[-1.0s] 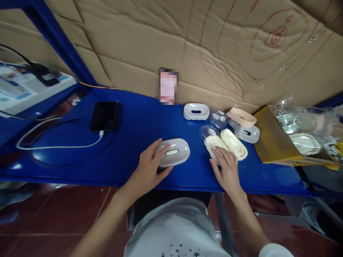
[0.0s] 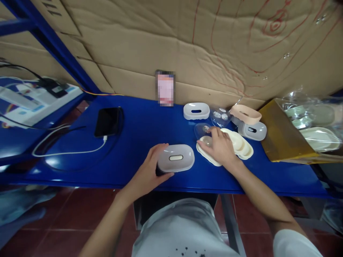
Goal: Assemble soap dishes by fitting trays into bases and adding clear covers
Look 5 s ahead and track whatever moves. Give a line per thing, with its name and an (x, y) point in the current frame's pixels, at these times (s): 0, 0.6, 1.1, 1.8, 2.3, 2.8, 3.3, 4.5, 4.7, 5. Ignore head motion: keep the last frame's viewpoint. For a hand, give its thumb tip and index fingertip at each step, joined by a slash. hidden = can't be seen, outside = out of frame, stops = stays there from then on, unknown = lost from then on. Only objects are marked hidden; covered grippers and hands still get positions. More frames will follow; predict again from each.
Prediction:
grey slotted soap dish base: (176, 158) (170, 160) (167, 158) (136, 143) stops
grey slotted soap dish base: (197, 111) (197, 111) (197, 111) (194, 113) (192, 137) (199, 140) (198, 141) (196, 142) (188, 133) (176, 125)
cream oval tray: (208, 153) (208, 153) (201, 149) (194, 141) (191, 137) (199, 140) (197, 142) hidden hidden hidden
cream oval tray: (235, 140) (235, 140) (235, 140) (235, 140) (235, 140) (235, 140) (235, 140) (235, 140) (228, 149) (214, 151)
clear cover with sticker: (204, 132) (172, 157) (165, 155) (133, 140) stops
clear cover with sticker: (219, 116) (219, 116) (219, 116) (219, 116) (219, 116) (216, 116) (214, 123) (195, 137) (186, 130) (175, 121)
left hand: (170, 170)/(167, 145) (171, 174)/(165, 143) (164, 168)/(161, 146) (187, 152)/(191, 137) (188, 150)/(190, 132) (193, 151)/(196, 136) (192, 152)/(196, 134) (194, 151)/(196, 131) (186, 140)/(183, 123) (197, 154)/(209, 141)
right hand: (198, 140)/(206, 132) (185, 173)/(174, 169) (196, 155)/(191, 146) (200, 122)/(195, 117) (199, 147)/(191, 145) (214, 126)/(221, 113) (211, 132)/(213, 120) (205, 146)/(197, 137) (220, 136)/(216, 135) (207, 152)/(199, 151)

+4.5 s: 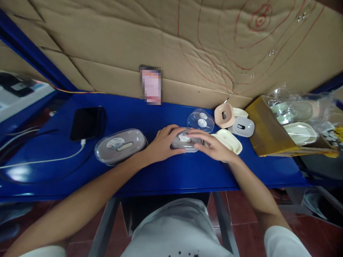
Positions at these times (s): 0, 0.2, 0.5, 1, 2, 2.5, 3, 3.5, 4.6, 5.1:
grey slotted soap dish base: (186, 141) (178, 132) (159, 118) stops
peach slotted soap dish base: (224, 115) (224, 115) (224, 115) (224, 115) (227, 109) (185, 142) (183, 145) (181, 145) (183, 138) (183, 140)
cream oval tray: (227, 141) (217, 148) (201, 153) (190, 157) (184, 151) (184, 153) (181, 152) (182, 153) (183, 138) hidden
cream oval tray: (236, 147) (236, 147) (236, 147) (208, 143) (215, 141) stops
clear cover with sticker: (185, 137) (176, 129) (157, 114) stops
clear cover with sticker: (200, 121) (200, 121) (200, 121) (200, 121) (200, 121) (200, 121) (200, 121) (200, 121) (191, 131) (184, 138)
left hand: (185, 151)/(186, 130) (176, 140)/(172, 122) (188, 154)/(199, 140) (179, 172)/(190, 152) (178, 162)/(186, 134) (178, 158)/(189, 132) (178, 155)/(186, 131) (178, 158)/(186, 137) (181, 150)/(177, 119) (181, 155)/(181, 124)
right hand: (195, 146)/(186, 137) (210, 135)/(207, 133) (198, 151)/(189, 151) (206, 138)/(201, 136) (223, 120)/(224, 116) (198, 152)/(197, 147) (188, 158)/(181, 147) (187, 159)/(177, 150) (200, 146)/(194, 128) (194, 151)/(184, 140)

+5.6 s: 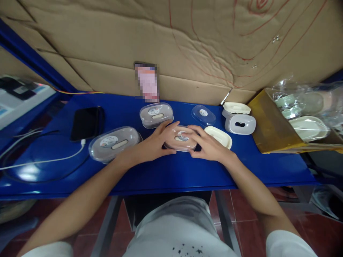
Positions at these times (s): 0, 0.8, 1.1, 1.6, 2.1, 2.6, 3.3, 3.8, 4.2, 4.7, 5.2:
grey slotted soap dish base: (115, 145) (178, 141) (174, 137) (174, 137) (174, 137) (174, 137) (174, 137) (174, 137) (174, 137) (173, 136) (195, 124)
grey slotted soap dish base: (156, 116) (156, 116) (156, 116) (156, 116) (156, 116) (156, 116) (156, 116) (156, 116) (156, 116) (156, 116) (165, 120)
peach slotted soap dish base: (180, 138) (189, 121) stops
grey slotted soap dish base: (241, 125) (245, 125) (238, 124) (211, 156) (181, 171) (184, 170) (174, 167) (173, 168) (171, 169) (122, 159) (120, 160)
cream oval tray: (219, 137) (219, 137) (219, 137) (189, 169) (181, 184) (184, 168) (175, 167) hidden hidden hidden hidden
clear cover with sticker: (110, 141) (176, 137) (172, 132) (172, 132) (172, 132) (172, 132) (172, 132) (172, 132) (172, 132) (172, 131) (195, 120)
clear cover with sticker: (155, 112) (155, 112) (155, 112) (155, 112) (155, 112) (155, 112) (155, 112) (155, 112) (155, 112) (155, 112) (165, 116)
clear cover with sticker: (182, 136) (190, 118) stops
clear cover with sticker: (204, 114) (204, 114) (204, 114) (204, 114) (204, 114) (209, 116) (220, 123) (175, 165) (172, 165) (119, 157) (117, 157)
left hand: (177, 152)/(179, 123) (177, 150)/(186, 140) (201, 167)/(212, 159) (181, 191)/(193, 184) (176, 184)/(180, 164) (175, 184)/(181, 171) (166, 182)/(165, 158) (170, 186)/(165, 153) (170, 185)/(170, 156) (123, 170)/(115, 144) (162, 132)/(161, 122)
right hand: (190, 151)/(182, 136) (226, 130)/(228, 115) (229, 130)/(234, 113) (208, 169)/(200, 143) (181, 170)/(174, 151) (206, 127)/(208, 120) (215, 133)/(222, 120) (183, 185)/(171, 165) (179, 188)/(168, 164) (179, 156)/(171, 141) (211, 136)/(196, 123)

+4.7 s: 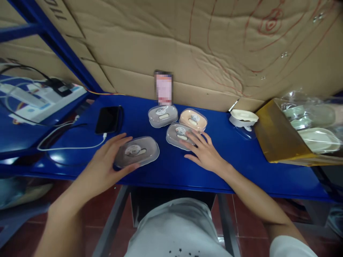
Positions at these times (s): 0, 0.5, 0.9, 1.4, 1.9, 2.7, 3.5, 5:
grey slotted soap dish base: (181, 136) (202, 127) (219, 128) stops
grey slotted soap dish base: (163, 116) (175, 121) (190, 127) stops
grey slotted soap dish base: (241, 124) (241, 124) (241, 124) (242, 136) (197, 168) (186, 164) (192, 161) (190, 166)
cream oval tray: (244, 116) (244, 116) (244, 116) (244, 116) (244, 116) (238, 121) (197, 175) (189, 165)
clear cover with sticker: (181, 132) (203, 123) (221, 124) stops
clear cover with sticker: (161, 112) (175, 118) (191, 124) stops
clear cover with sticker: (245, 131) (245, 131) (245, 131) (245, 131) (245, 131) (245, 131) (245, 131) (210, 169)
left hand: (137, 162)/(132, 139) (173, 132)/(172, 123) (185, 167)/(192, 150) (181, 197)/(191, 185) (186, 189)/(193, 174) (178, 178)/(181, 170) (184, 176)/(185, 166) (182, 181)/(183, 154)
right hand: (186, 155)/(180, 141) (217, 140)/(204, 126) (235, 132)/(239, 121) (238, 136)/(238, 130) (196, 190)/(189, 179) (236, 125)/(238, 119) (213, 176)/(208, 168) (212, 184)/(211, 162)

